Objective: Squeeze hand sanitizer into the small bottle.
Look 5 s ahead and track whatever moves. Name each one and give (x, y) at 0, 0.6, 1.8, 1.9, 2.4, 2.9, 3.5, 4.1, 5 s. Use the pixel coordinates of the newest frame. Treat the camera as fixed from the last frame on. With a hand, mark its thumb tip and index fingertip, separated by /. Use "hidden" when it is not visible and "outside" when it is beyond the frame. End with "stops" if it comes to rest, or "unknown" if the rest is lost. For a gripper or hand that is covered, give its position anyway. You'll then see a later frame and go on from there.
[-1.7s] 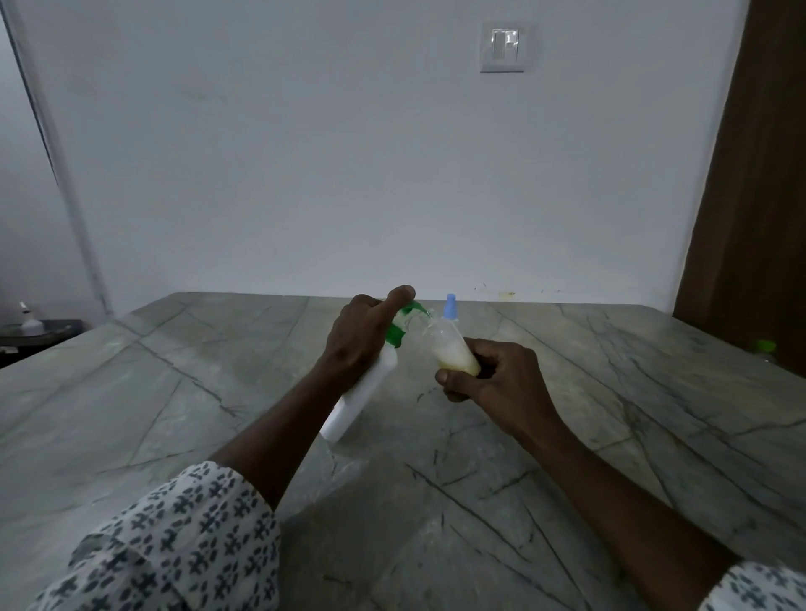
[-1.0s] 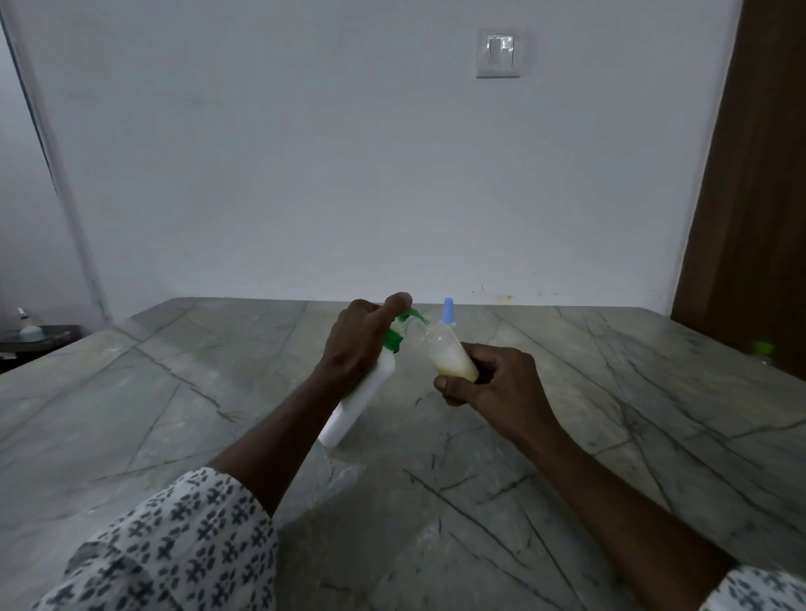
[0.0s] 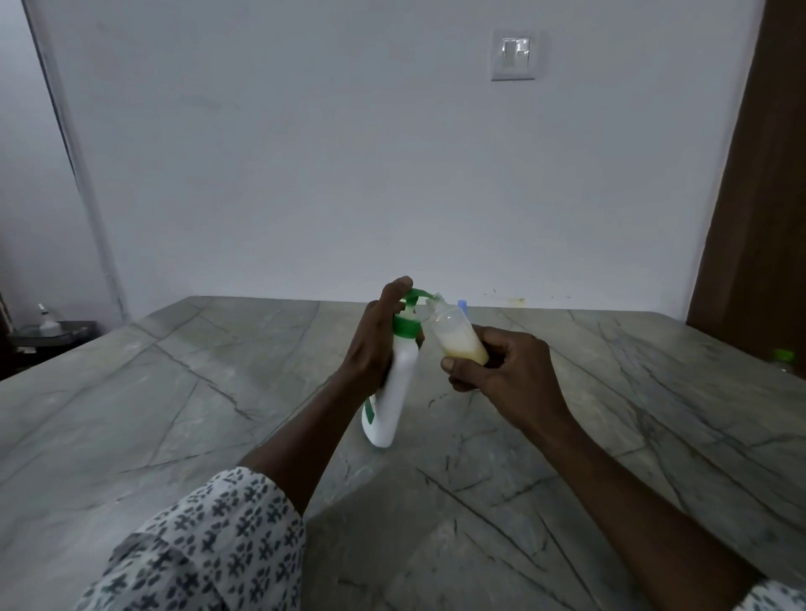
white pump bottle with green top: (395, 375) (377, 376) (379, 384) stops
small clear bottle of yellow liquid: (457, 335) (431, 327) (430, 326) (428, 326) (435, 331) (440, 328) (440, 328) (443, 333) (445, 337)
left hand: (409, 282)/(427, 321) (371, 285)/(385, 271) (402, 355)/(380, 273) (406, 357)/(382, 274) (403, 350)/(396, 288) (408, 354)/(401, 272) (409, 352)/(394, 263) (411, 354)/(403, 269) (414, 347)/(400, 283)
right hand: (444, 361)/(456, 335) (423, 354)/(429, 330) (419, 352)/(428, 323) (419, 353)/(428, 325) (430, 361)/(432, 330) (435, 357)/(440, 326) (434, 358)/(441, 325) (437, 362)/(445, 328) (437, 367)/(445, 336)

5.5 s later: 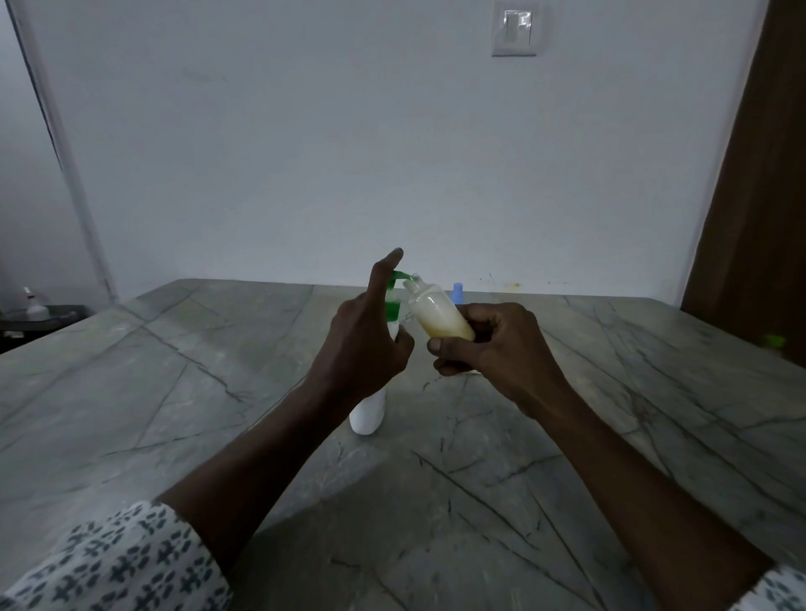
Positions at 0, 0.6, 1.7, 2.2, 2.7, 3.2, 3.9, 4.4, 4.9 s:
white pump bottle with green top: (378, 365) (378, 365) (376, 364) (376, 364) (373, 365) (398, 317) stops
small clear bottle of yellow liquid: (440, 315) (455, 315) (452, 326) (454, 321) (453, 321) (451, 327) stops
left hand: (409, 334)/(398, 248) (413, 334)/(410, 254) (407, 326)/(413, 274) (411, 331)/(408, 256) (411, 334)/(402, 246) (411, 327)/(409, 260) (410, 330)/(410, 250) (406, 319)/(411, 275) (407, 324)/(411, 264)
right hand: (432, 345)/(440, 314) (448, 343)/(455, 307) (445, 357)/(453, 324) (447, 353)/(454, 320) (445, 353)/(453, 319) (443, 358)/(451, 323) (448, 357)/(457, 320) (445, 364)/(449, 330) (446, 359)/(455, 324)

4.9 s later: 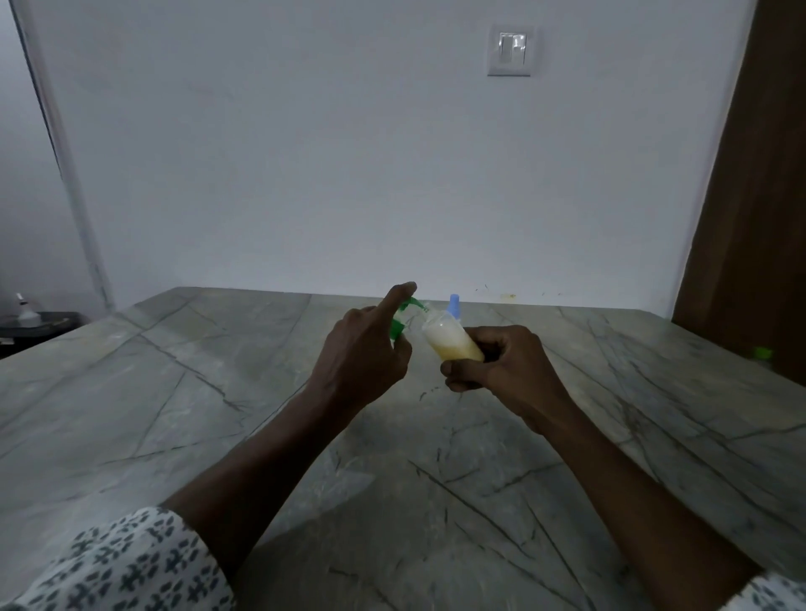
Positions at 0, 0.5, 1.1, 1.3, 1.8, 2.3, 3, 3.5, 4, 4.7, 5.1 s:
small clear bottle of yellow liquid: (450, 340) (450, 340) (449, 341) (449, 341) (444, 344) (432, 351) (448, 348) (449, 349) (448, 347) (439, 347) (434, 345)
left hand: (405, 334)/(409, 276) (405, 335)/(408, 269) (406, 336)/(409, 271) (404, 334)/(409, 277) (408, 336)/(407, 269) (409, 338)/(414, 272) (404, 332)/(409, 295) (406, 335)/(412, 285) (407, 336)/(410, 271) (405, 336)/(402, 268) (408, 339)/(402, 269)
right hand: (443, 369)/(452, 334) (443, 369)/(452, 336) (440, 369)/(449, 336) (441, 370)/(449, 338) (438, 372)/(439, 348) (422, 378)/(415, 362) (441, 378)/(447, 339) (438, 378)/(445, 345) (434, 376)/(443, 345) (430, 373)/(430, 354) (428, 369)/(425, 350)

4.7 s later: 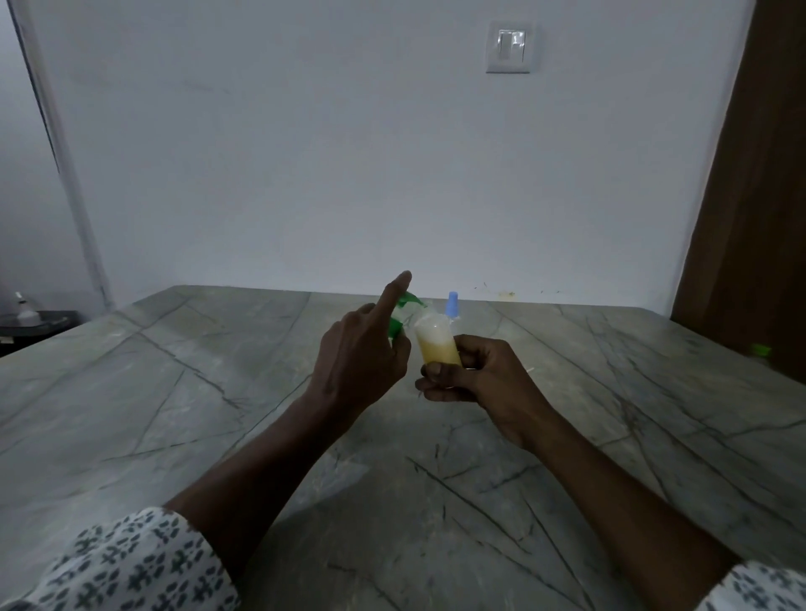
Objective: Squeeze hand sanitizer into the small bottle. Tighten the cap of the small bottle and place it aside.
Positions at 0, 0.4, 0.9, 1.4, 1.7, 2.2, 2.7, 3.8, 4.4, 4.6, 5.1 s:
white pump bottle with green top: (394, 329) (395, 328) (395, 329) (379, 341) (354, 351) stops
small clear bottle of yellow liquid: (437, 344) (433, 342) (434, 341) (440, 335) (450, 329) (451, 350) (438, 387) (437, 380) stops
white spray cap with tube: (520, 372) (520, 372) (520, 372) (520, 372) (520, 372) (520, 372) (520, 372) (482, 256) (441, 311) (442, 311) (437, 329)
left hand: (403, 333)/(400, 265) (406, 336)/(400, 266) (405, 335)/(400, 266) (398, 322)/(385, 256) (374, 308)/(333, 247) (357, 297)/(303, 252) (441, 356)/(421, 324) (445, 384)/(416, 328) stops
right hand: (428, 370)/(428, 351) (426, 366)/(423, 348) (425, 365)/(424, 345) (433, 362)/(430, 341) (443, 353)/(439, 339) (436, 378)/(444, 353) (425, 407)/(434, 377) (489, 262)/(489, 233) (446, 321)/(445, 291) (450, 321)/(449, 290) (440, 340)/(441, 303)

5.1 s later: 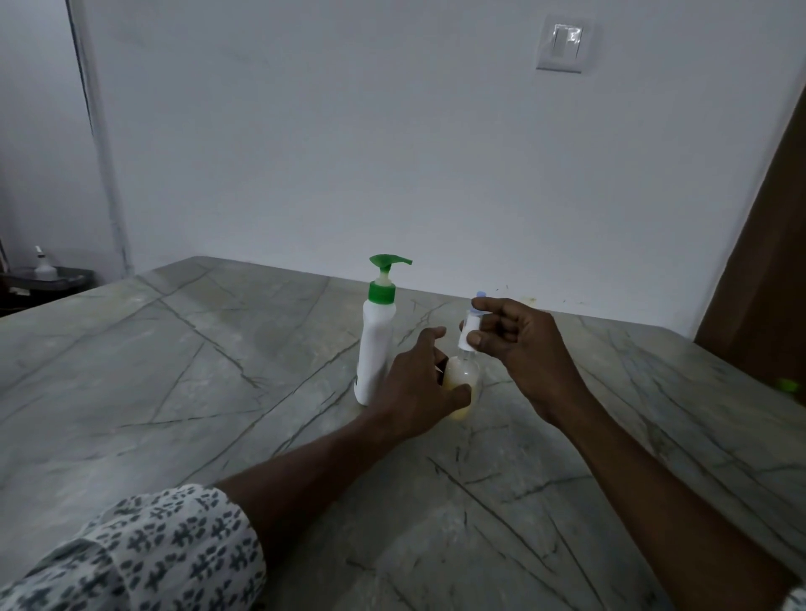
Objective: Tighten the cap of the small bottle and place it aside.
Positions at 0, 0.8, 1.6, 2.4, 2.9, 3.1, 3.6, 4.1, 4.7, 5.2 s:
small clear bottle of yellow liquid: (462, 382) (465, 387) (465, 388) (463, 388) (465, 387) (464, 387) (464, 387) (468, 389) (482, 379) (554, 338)
white spray cap with tube: (472, 330) (472, 340) (473, 340) (472, 340) (473, 339) (472, 339) (474, 339) (477, 340) (492, 334) (567, 309)
left hand: (473, 390)/(445, 325) (469, 390)/(454, 357) (467, 389)/(451, 359) (467, 389)/(451, 361) (468, 389)/(451, 361) (468, 389)/(450, 361) (468, 388)/(450, 361) (472, 392)/(455, 361) (474, 385)/(449, 336) (440, 358)/(446, 376)
right hand: (471, 342)/(474, 303) (468, 351)/(470, 352) (464, 351)/(463, 342) (453, 355)/(475, 361) (461, 348)/(468, 345) (458, 353)/(471, 355) (455, 349)/(469, 348) (460, 351)/(465, 345) (479, 344)/(494, 355) (554, 311)/(571, 328)

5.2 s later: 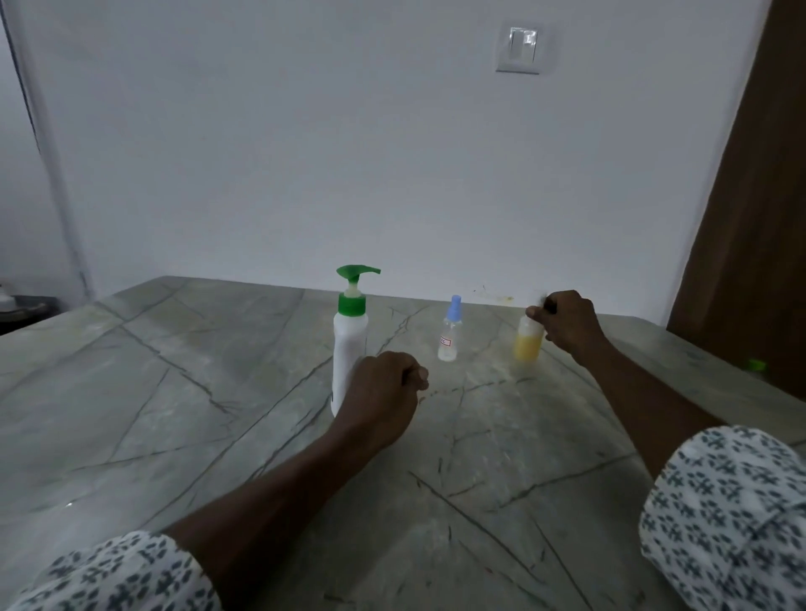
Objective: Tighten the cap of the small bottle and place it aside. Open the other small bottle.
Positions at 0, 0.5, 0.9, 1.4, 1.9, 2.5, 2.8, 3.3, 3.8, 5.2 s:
small clear bottle with red label: (450, 341) (450, 341) (448, 339) (445, 375) (442, 397) stops
blue spray cap: (453, 307) (453, 307) (452, 308) (451, 334) (458, 350) (447, 357) (448, 355) (448, 352) (448, 353) (489, 371)
left hand: (416, 367)/(424, 385) (428, 350)/(409, 396) (440, 347)/(428, 384) (461, 382)/(427, 344) (453, 400)/(434, 381) (454, 398)/(431, 393) (453, 399)/(429, 394) (455, 399)/(433, 391) stops
right hand: (529, 309)/(547, 325) (533, 306)/(555, 304) (431, 334)/(454, 332) (439, 364)/(451, 375) (438, 353)/(460, 360) (447, 360)/(440, 327) (436, 365)/(442, 369) (438, 357)/(454, 322) (436, 360)/(444, 359) (496, 367)/(499, 365)

